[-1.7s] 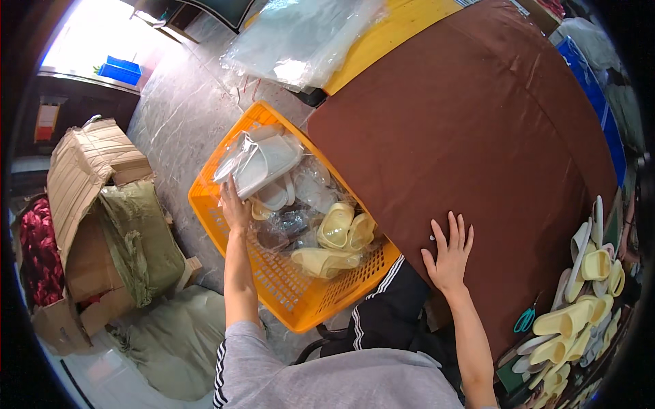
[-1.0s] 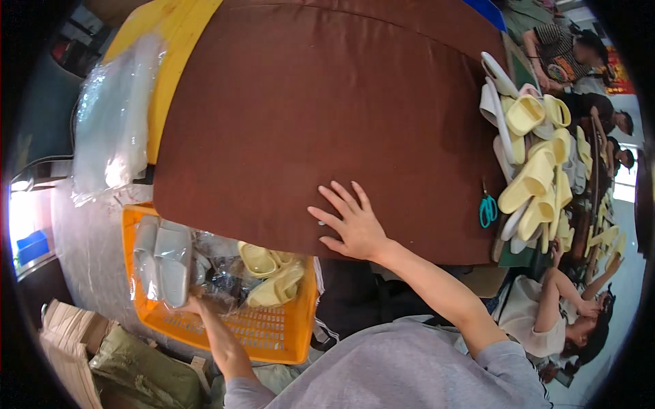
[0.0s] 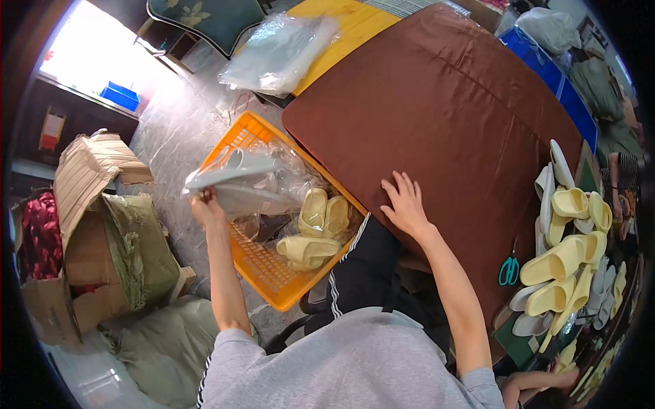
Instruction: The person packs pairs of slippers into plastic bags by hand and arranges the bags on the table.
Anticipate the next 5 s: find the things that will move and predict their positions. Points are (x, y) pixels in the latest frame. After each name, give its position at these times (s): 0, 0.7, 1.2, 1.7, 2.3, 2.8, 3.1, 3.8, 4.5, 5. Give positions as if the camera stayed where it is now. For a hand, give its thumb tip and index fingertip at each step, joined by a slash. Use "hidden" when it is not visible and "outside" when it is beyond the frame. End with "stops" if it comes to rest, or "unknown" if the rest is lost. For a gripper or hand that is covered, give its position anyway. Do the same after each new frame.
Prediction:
pair of light grey slippers: (233, 172) (442, 49) (451, 202) (417, 194) (477, 206) (468, 203) (458, 199) (461, 197) (468, 245) (487, 241)
clear plastic bag: (237, 172) (432, 52) (448, 205) (413, 193) (449, 193) (461, 198) (453, 195) (456, 194) (468, 236) (476, 231)
pair of light grey slippers: (251, 198) (423, 79) (465, 149) (456, 152) (489, 190) stops
clear plastic bag: (256, 198) (449, 98) (481, 159) (465, 160) (505, 195) stops
left hand: (198, 191)/(196, 185) (338, 34)/(347, 42) (368, 176)/(376, 175) (347, 152)/(355, 150) (509, 184)/(508, 192) (420, 170)/(428, 150) (427, 183)/(439, 158) unknown
right hand: (384, 206)/(385, 182) (401, 372)/(407, 332) (486, 253)/(486, 241) (465, 233)/(470, 223) (484, 283)/(489, 274) (482, 268)/(481, 256) (480, 238)/(476, 233) (458, 229)/(480, 210) (473, 280)/(483, 272) (484, 282)/(491, 277)

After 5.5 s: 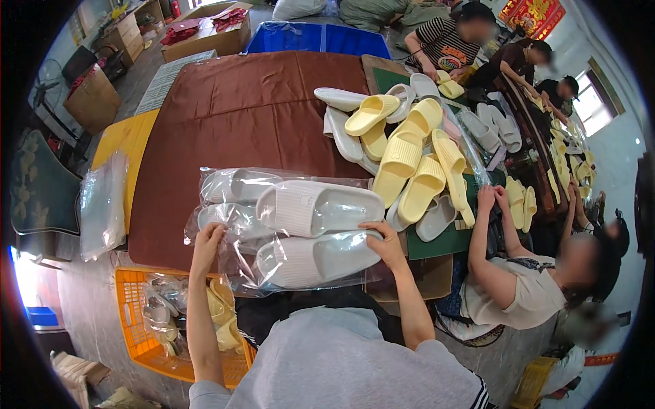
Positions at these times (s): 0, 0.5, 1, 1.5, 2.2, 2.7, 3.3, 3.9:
pair of light grey slippers: (319, 233) (433, 148) (457, 152) hidden hidden hidden hidden hidden
clear plastic bag: (302, 233) (257, 208) (204, 203) (172, 214) stops
pair of light grey slippers: (237, 201) (237, 201) (237, 201) (227, 206) (242, 222) (252, 220) (270, 235) (287, 244)
clear plastic bag: (241, 199) (241, 199) (241, 199) (235, 210) (245, 224) (253, 222) (263, 236) (284, 244)
left hand: (221, 227)/(225, 229) (193, 234)/(198, 237) (163, 241)/(168, 241) (165, 264)/(167, 264) (226, 256)/(224, 249) (242, 229)/(224, 215) (246, 240)/(236, 225) (232, 206)/(233, 207)
right hand: (362, 240)/(361, 228) (455, 186)/(463, 180) (412, 177)/(423, 166) (290, 223)/(290, 221) (326, 220)/(321, 206) (300, 237)/(295, 201) (319, 246)/(315, 236) (341, 252)/(334, 247)

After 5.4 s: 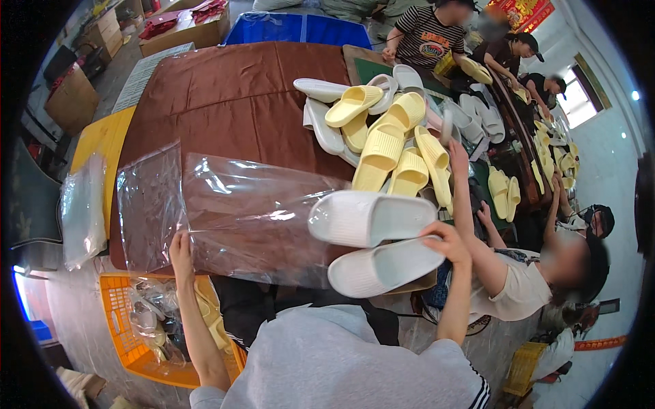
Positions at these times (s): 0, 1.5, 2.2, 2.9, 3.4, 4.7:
clear plastic bag: (152, 204) (152, 204) (152, 204) (155, 215) stops
pair of light grey slippers: (379, 241) (459, 201) hidden hidden hidden hidden
clear plastic bag: (261, 220) (251, 216) (148, 200) (159, 212) (155, 218) (154, 211)
left hand: (186, 233)/(192, 235) (225, 254)/(213, 220) (167, 265)/(151, 258) (166, 271)/(147, 280) (170, 275)/(158, 276) (167, 285)/(158, 291)
right hand: (425, 245)/(422, 236) (301, 214)/(303, 200) (172, 168)/(166, 149) (184, 177)/(180, 160) (190, 202)/(180, 183) (199, 228)/(192, 213)

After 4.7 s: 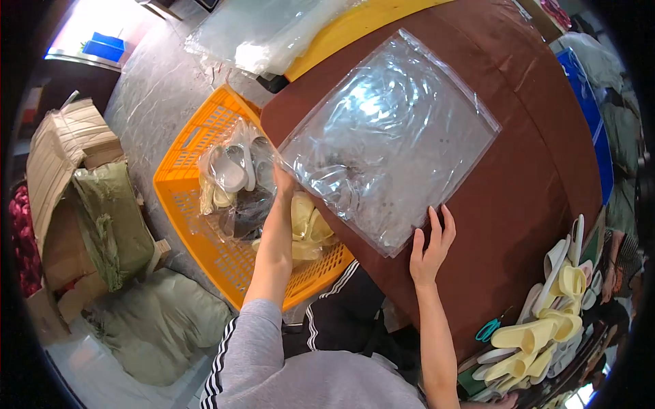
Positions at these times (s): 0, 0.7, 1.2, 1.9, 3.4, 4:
pair of black slippers: (249, 215) (271, 185) (219, 251) (593, 336) (487, 343) (483, 326)
clear plastic bag: (249, 215) (271, 184) (219, 244) (594, 311) (466, 317) (462, 298)
pair of grey slippers: (230, 169) (226, 162) (44, 134) (626, 264) (528, 245) (528, 245)
clear plastic bag: (230, 169) (223, 168) (48, 154) (623, 280) (531, 258) (531, 258)
bagged pair of yellow slippers: hidden (285, 254) (259, 379) (524, 339) (519, 306) (519, 306)
left hand: (297, 163)/(280, 153) (224, 213)/(215, 198) (137, 325)/(117, 299) (562, 296)/(582, 279) (431, 331)/(434, 321) (440, 313)/(439, 300)
right hand: (423, 230)/(436, 210) (421, 226)/(437, 209) (379, 322)/(404, 287) (550, 345)/(557, 316) (451, 363)/(453, 357) (485, 329)/(508, 323)

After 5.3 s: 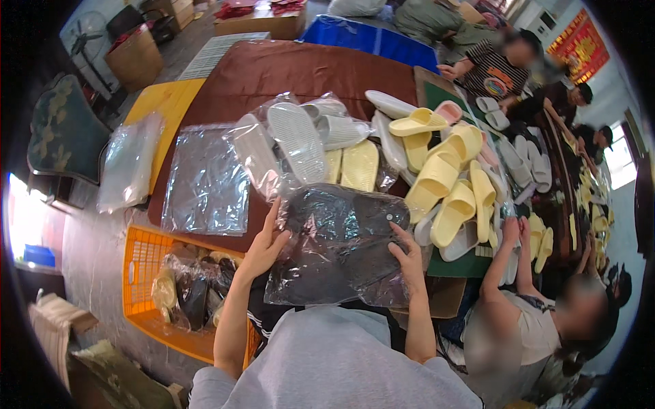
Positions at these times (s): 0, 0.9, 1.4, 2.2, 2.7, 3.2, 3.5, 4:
pair of black slippers: (343, 243) (492, 166) (467, 167) (472, 169) stops
clear plastic bag: (338, 247) (181, 167) (195, 172) (203, 182) (209, 179) stops
pair of grey slippers: (278, 148) (278, 148) (278, 148) (290, 125) (313, 158) (309, 192) stops
clear plastic bag: (276, 148) (276, 148) (276, 148) (292, 133) (315, 158) (309, 195) stops
left hand: (287, 233)/(278, 199) (150, 219)/(141, 210) (193, 219)/(172, 213) (201, 217)/(174, 206) (203, 233)/(187, 222) (269, 213)/(256, 195) (288, 228)/(275, 204) unknown
right hand: (390, 248)/(392, 226) (504, 208)/(510, 209) (459, 203)/(481, 199) (334, 135)/(337, 123) (352, 203)/(335, 186) (373, 228)/(369, 220) (348, 229)/(348, 198) (350, 224)/(334, 214)

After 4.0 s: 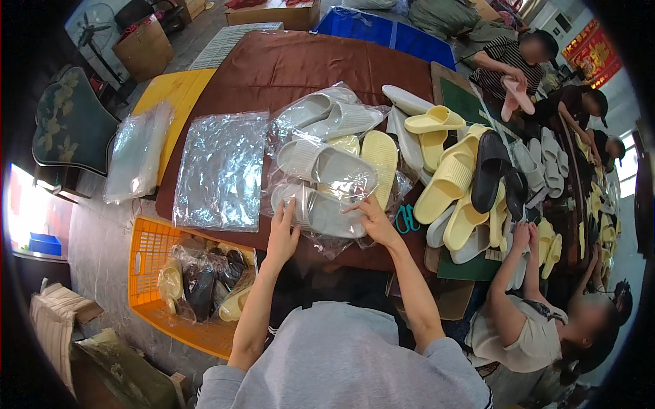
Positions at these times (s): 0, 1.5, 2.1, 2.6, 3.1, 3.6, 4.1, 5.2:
pair of grey slippers: (324, 189) (325, 190) (349, 204) (369, 226) (383, 211) (466, 183) (527, 171) (513, 167)
clear plastic bag: (322, 191) (323, 193) (342, 204) (340, 221) (315, 200) (214, 134) (218, 165) (224, 169)
right hand: (364, 222)/(348, 211) (355, 210)/(361, 194) (393, 231)/(399, 222) (413, 245)/(420, 235) (426, 240)/(432, 233) (480, 234)/(484, 231) (525, 207)/(529, 209) (404, 212)/(414, 194)

